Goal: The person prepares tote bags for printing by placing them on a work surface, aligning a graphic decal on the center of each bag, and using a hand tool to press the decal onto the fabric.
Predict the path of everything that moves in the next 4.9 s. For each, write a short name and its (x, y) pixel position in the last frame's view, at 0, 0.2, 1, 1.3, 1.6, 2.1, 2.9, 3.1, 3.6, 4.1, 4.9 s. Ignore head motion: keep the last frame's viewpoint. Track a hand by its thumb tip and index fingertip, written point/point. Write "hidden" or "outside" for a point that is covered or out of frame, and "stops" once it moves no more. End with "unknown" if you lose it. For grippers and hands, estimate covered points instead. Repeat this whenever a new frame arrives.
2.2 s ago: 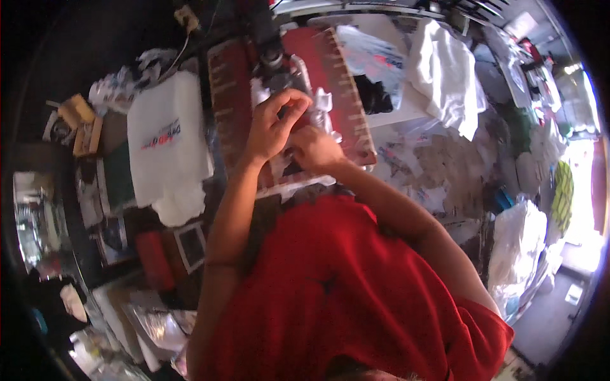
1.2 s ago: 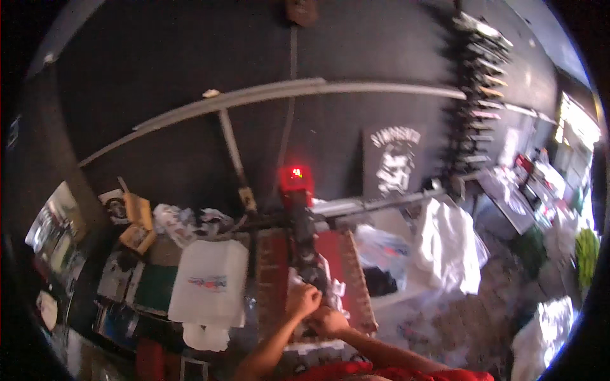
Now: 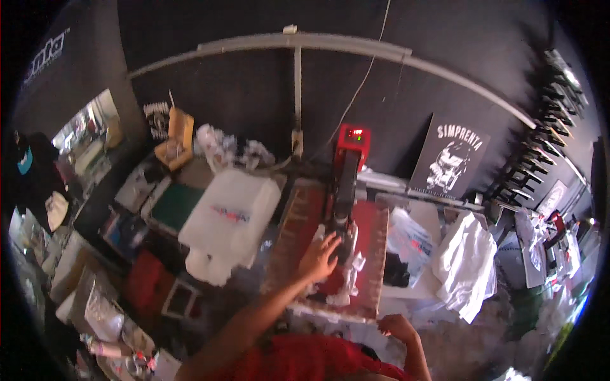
black cloth: (396, 270) (396, 270) (396, 270) (396, 270) (396, 270) (396, 270) (396, 270) (396, 270) (396, 270) (396, 270) (384, 279)
left hand: (340, 257)/(343, 238) (333, 253)/(337, 235) (342, 257)/(345, 238) (343, 258)/(344, 238) (343, 258)/(344, 238) (339, 255)/(342, 238) (333, 251)/(336, 237) (336, 250)/(336, 235) (336, 231)/(321, 224) (344, 233)/(333, 227) (300, 343)/(301, 346)
right hand: (378, 326)/(376, 328) (383, 350)/(382, 350) (354, 361)/(359, 351) (341, 361)/(350, 352) (331, 360)/(343, 355) (349, 357)/(362, 350) (374, 362)/(380, 358) (372, 360)/(378, 356) (325, 314)/(332, 301) (318, 287)/(326, 296) (379, 298)/(380, 282)

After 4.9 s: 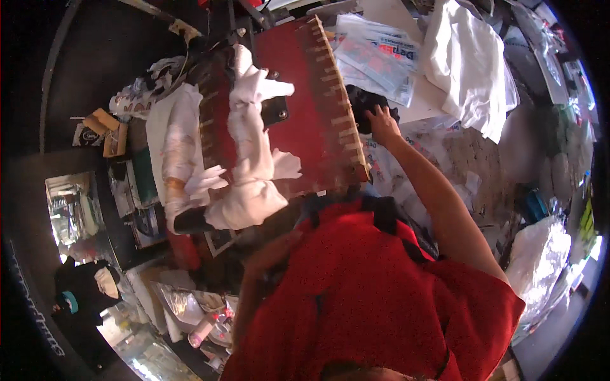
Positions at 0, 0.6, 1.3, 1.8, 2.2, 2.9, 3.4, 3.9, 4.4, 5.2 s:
red heat press lid with cloth-wrapped handle: (272, 107) (220, 75) stops
black cloth: (370, 107) (386, 215) (324, 191) (259, 148) (256, 131) (311, 113) (323, 115) (313, 98) (315, 92) (315, 99)
left hand: (298, 241)/(306, 239) (363, 232)/(366, 186) (323, 194)/(317, 171) (291, 194)/(278, 175) (294, 195)/(283, 176) (290, 192)/(277, 172) (285, 190)/(275, 172) (284, 188)/(275, 170) (277, 182)/(264, 163) (265, 159)/(252, 145)
right hand: (375, 131)/(367, 112) (400, 199)/(384, 197) (317, 200)/(321, 170) (259, 143)/(253, 133) (265, 131)/(251, 125) (304, 119)/(307, 111) (320, 121)/(318, 111) (306, 95)/(305, 84) (304, 99)/(301, 88) (306, 113)/(313, 96)

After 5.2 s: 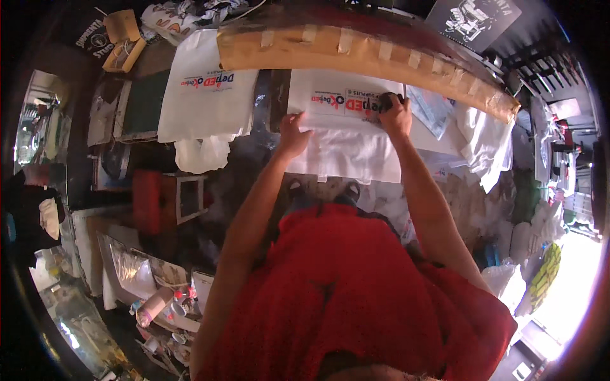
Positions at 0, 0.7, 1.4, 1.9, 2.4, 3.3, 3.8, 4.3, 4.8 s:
black cloth: (387, 102) (327, 98) (419, 222) (419, 175) (425, 134) stops
white tote bag with printed logo: (345, 119) (345, 119) (345, 119) (345, 119) (354, 121) (266, 86) (210, 88) (219, 82) (214, 79)
translucent logo transfer film: (348, 103) (360, 107) (415, 192) hidden hidden hidden hidden hidden hidden
left hand: (311, 132)/(303, 112) (313, 126)/(314, 108) (315, 129)/(311, 112) (393, 127)/(389, 102) (297, 138)/(276, 127) (221, 109)/(221, 110) (184, 137)/(178, 134) (194, 134)/(188, 131) (201, 121)/(210, 132)
right hand: (373, 109)/(385, 98) (319, 110)/(320, 92) (429, 212)/(426, 214) (418, 173)/(422, 166) (397, 159)/(405, 149) (318, 137)/(321, 133) (249, 106)/(262, 90) (257, 109)/(269, 104) (255, 89)/(280, 89)

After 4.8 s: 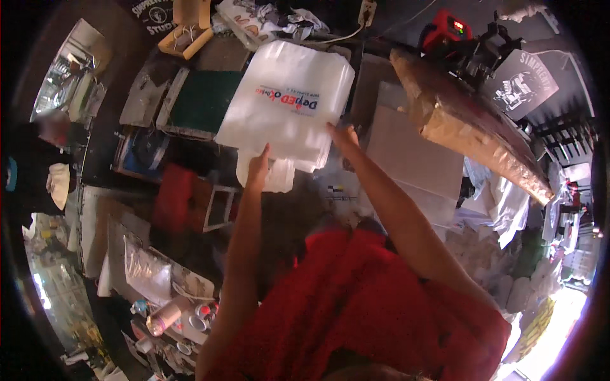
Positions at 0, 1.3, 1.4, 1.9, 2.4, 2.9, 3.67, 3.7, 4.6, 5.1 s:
white tote bag with printed logo: (286, 103) (299, 104) (280, 101) (304, 127) stops
plain white tote bag: (505, 205) (505, 205) (505, 205) (505, 205) (518, 198) (520, 197) (508, 214) (507, 207) (418, 180) (417, 173)
left hand: (268, 144)/(272, 157) (261, 84)/(247, 87) (251, 83)/(238, 82) (398, 215)/(397, 209) (449, 235)/(445, 234) (477, 245)/(473, 243) (491, 204)/(485, 208) (486, 197)/(480, 201) (369, 171)/(361, 173) (369, 158)/(361, 156)
right hand: (326, 124)/(346, 129) (320, 111)/(325, 115) (317, 112)/(329, 114) (395, 228)/(390, 223) (478, 211)/(487, 211) (503, 223)/(504, 217) (477, 246)/(470, 245) (467, 252)/(461, 249) (441, 210)/(448, 208) (448, 186)/(452, 185)

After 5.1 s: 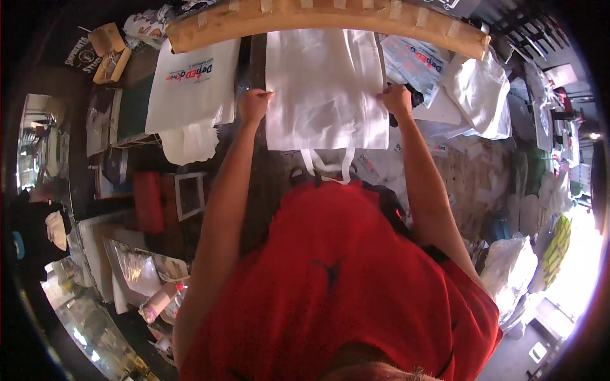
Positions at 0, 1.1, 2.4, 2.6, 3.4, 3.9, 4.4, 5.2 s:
red heat press lid with cloth-wrapped handle: (329, 10) (329, 10) (329, 10) (329, 10) (329, 10) (329, 10) (329, 10) (343, 29)
plain white tote bag: (326, 90) (327, 90) (326, 108) (329, 111) (324, 106) (326, 110) (319, 97) (341, 142)
left hand: (273, 95)/(266, 97) (270, 95)/(262, 96) (357, 86)/(354, 57) (352, 76)/(346, 55) (275, 85)/(265, 88) (272, 86)/(262, 87) (268, 104)/(257, 107) unknown
right hand: (379, 95)/(385, 94) (378, 95)/(384, 94) (358, 85)/(362, 66) (354, 85)/(354, 73) (350, 61)/(350, 56) (344, 54)/(343, 47) (298, 74)/(301, 53) (531, 101)/(507, 75)

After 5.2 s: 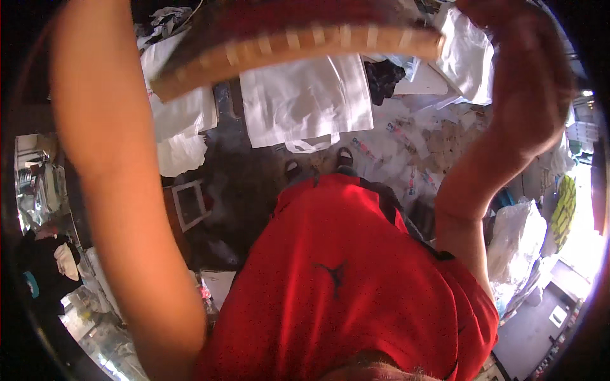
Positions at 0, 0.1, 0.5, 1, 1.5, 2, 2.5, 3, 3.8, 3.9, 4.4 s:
red heat press lid with cloth-wrapped handle: (295, 14) (296, 31) (300, 50) (307, 44) stops
translucent logo transfer sheet: (386, 43) (386, 43) (386, 43) (386, 43) (386, 43) (378, 43) (394, 29) (258, 73) (300, 115) (310, 113) (321, 105)
right hand: (506, 45)/(472, 21) (505, 25)/(485, 4) (313, 84)/(312, 76) (313, 112)/(310, 90) (390, 52)/(393, 51) (393, 61)/(409, 59) (388, 34)/(387, 33) (341, 53)/(338, 44) (429, 101)/(420, 95) (433, 103)/(424, 98) (442, 100)/(436, 94)

